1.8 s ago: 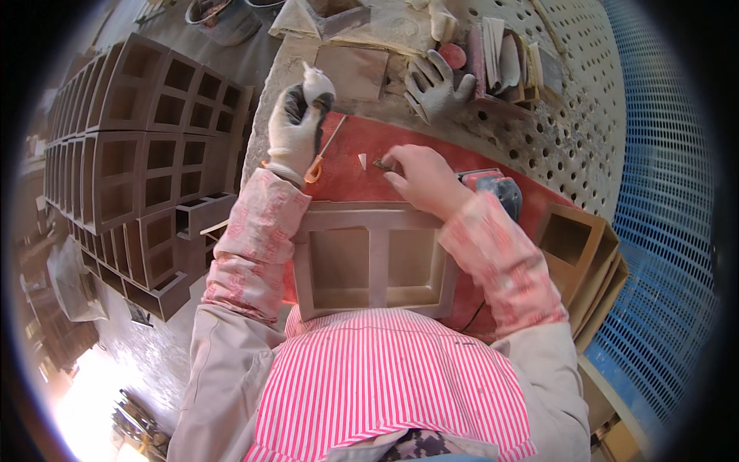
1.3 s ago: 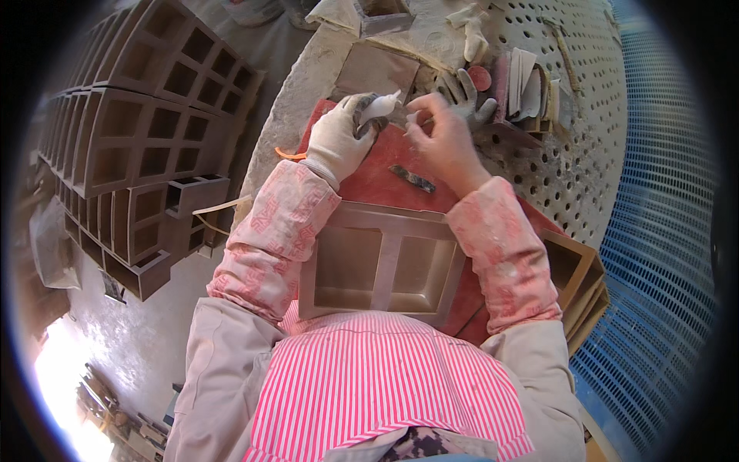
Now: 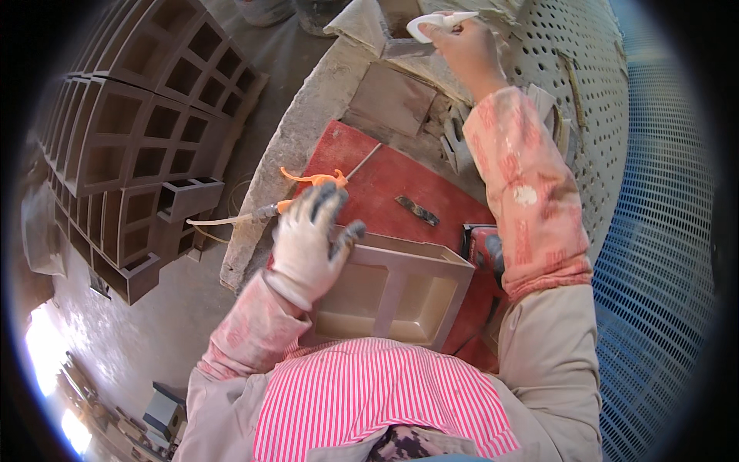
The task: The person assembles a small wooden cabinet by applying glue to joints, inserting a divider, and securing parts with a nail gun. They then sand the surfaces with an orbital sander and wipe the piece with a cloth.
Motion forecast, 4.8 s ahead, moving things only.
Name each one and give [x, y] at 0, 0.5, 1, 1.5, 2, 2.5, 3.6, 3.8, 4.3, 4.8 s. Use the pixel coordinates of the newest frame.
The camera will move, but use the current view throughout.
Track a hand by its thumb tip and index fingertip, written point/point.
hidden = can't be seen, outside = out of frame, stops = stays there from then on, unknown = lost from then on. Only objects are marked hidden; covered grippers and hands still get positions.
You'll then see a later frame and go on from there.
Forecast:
white glue bottle: [436, 24] hidden hidden hidden hidden [413, 27] [413, 27] [413, 27] hidden hidden
small wooden cabinet with two openings: [387, 295] [388, 292] [383, 293] [381, 286] [386, 297] [389, 291] [381, 292] [366, 288] stops
left hand: [357, 225]/[343, 187] [357, 225]/[345, 199] [359, 230]/[352, 182] [383, 349]/[390, 315] [329, 323]/[316, 293] [326, 320]/[325, 290] [327, 340]/[321, 320] [295, 342]/[292, 329] [262, 327]/[262, 328] [289, 318]/[290, 313]
right hand: [419, 30]/[434, 25] [420, 36]/[440, 23] [451, 278]/[476, 252] [438, 289]/[451, 262] [379, 330]/[376, 316] [369, 328]/[374, 307] [405, 327]/[415, 310] [363, 359]/[359, 356] [281, 293]/[286, 293] [308, 217]/[312, 215]

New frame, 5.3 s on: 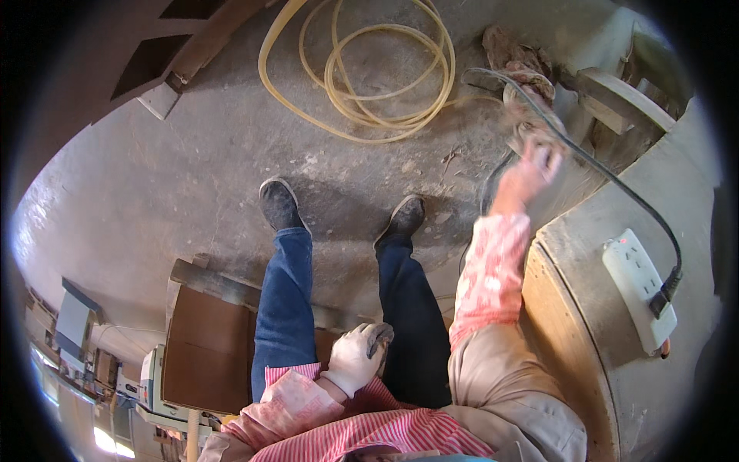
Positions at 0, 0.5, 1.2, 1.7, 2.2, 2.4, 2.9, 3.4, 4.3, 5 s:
stained cloth rag: [525, 90] [521, 96] [388, 270] [365, 273] [372, 274] [374, 275] [374, 279] [362, 282] [206, 374] [227, 333]
yellow paintbrush: hidden hidden [522, 106] [530, 118] [535, 109] [532, 109] [526, 127] [417, 249] outside [596, 451]
left hand: [380, 345]/[381, 328] [376, 319]/[380, 303] [369, 354]/[370, 336] [357, 350]/[355, 338] [362, 350]/[359, 336] [365, 349]/[360, 338] [367, 344]/[363, 334] [352, 315]/[341, 297] [185, 398]/[175, 378] [187, 388]/[166, 367]
right hand: [529, 140]/[544, 132] [478, 155]/[493, 140] [501, 104]/[523, 105] [535, 118]/[536, 114] [547, 121]/[545, 115] [542, 117]/[541, 111] [527, 145]/[524, 142] [437, 265]/[432, 272] [584, 457]/[587, 454] [598, 442]/[597, 437]

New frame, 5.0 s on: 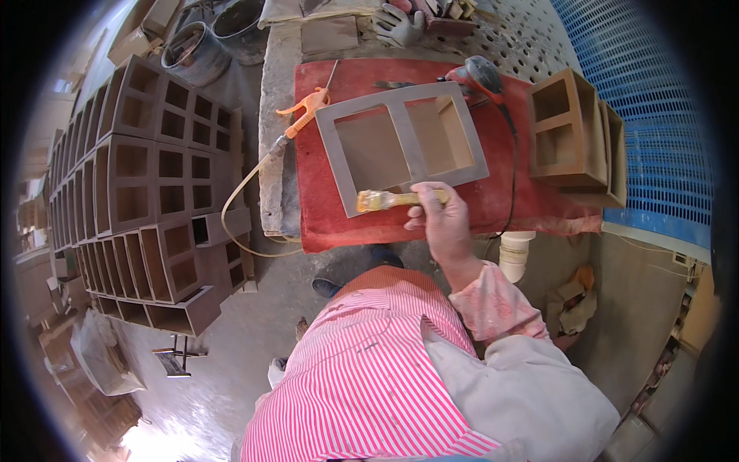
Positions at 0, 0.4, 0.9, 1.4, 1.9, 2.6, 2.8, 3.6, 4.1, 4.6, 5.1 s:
yellow paintbrush: [394, 200] [439, 178] [449, 168] [432, 141] [415, 96] [469, 170] [475, 171] [444, 145] [435, 143] [416, 179] [396, 177]
right hand: [431, 184]/[420, 186] [471, 171]/[458, 172] [476, 160]/[465, 162] [457, 128]/[448, 131] [433, 84]/[427, 87] [499, 157]/[487, 158] [500, 162]/[490, 162] [466, 129]/[458, 133] [454, 126]/[448, 131] [442, 160]/[436, 164] [421, 160]/[415, 163]

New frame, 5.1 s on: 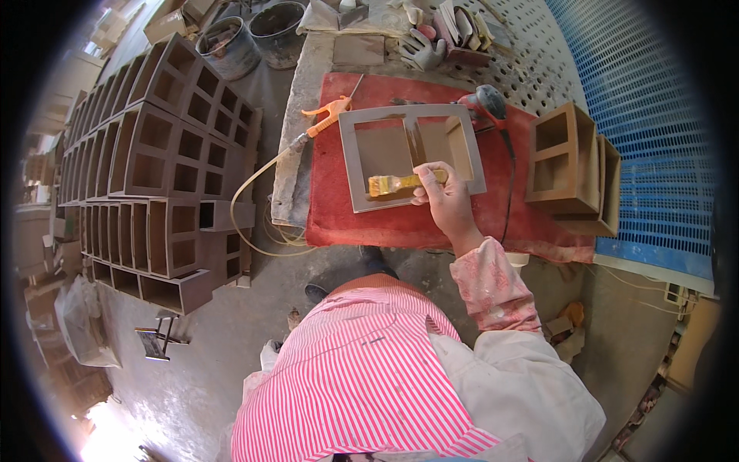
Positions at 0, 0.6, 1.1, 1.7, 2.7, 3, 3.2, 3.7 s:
stained cloth rag: [293, 320] [293, 326] [294, 263] [308, 281] [371, 233] [395, 228] [411, 225] [441, 221]
yellow paintbrush: [402, 182] [489, 179] [425, 186] [252, 244] [267, 224] [272, 219] [289, 210] [342, 201]
left hand: [288, 345]/[280, 346] [274, 335]/[268, 333] [259, 260]/[258, 247] [272, 248]/[288, 239] [282, 243]/[294, 238] [285, 238]/[298, 233] [303, 231]/[314, 225] [347, 224]/[358, 207]
right hand: [427, 170]/[421, 173] [515, 175]/[505, 174] [460, 202]/[452, 190] [303, 273]/[306, 247] [391, 195]/[391, 185] [429, 190]/[427, 180] [446, 187]/[450, 179] [488, 183]/[495, 175]

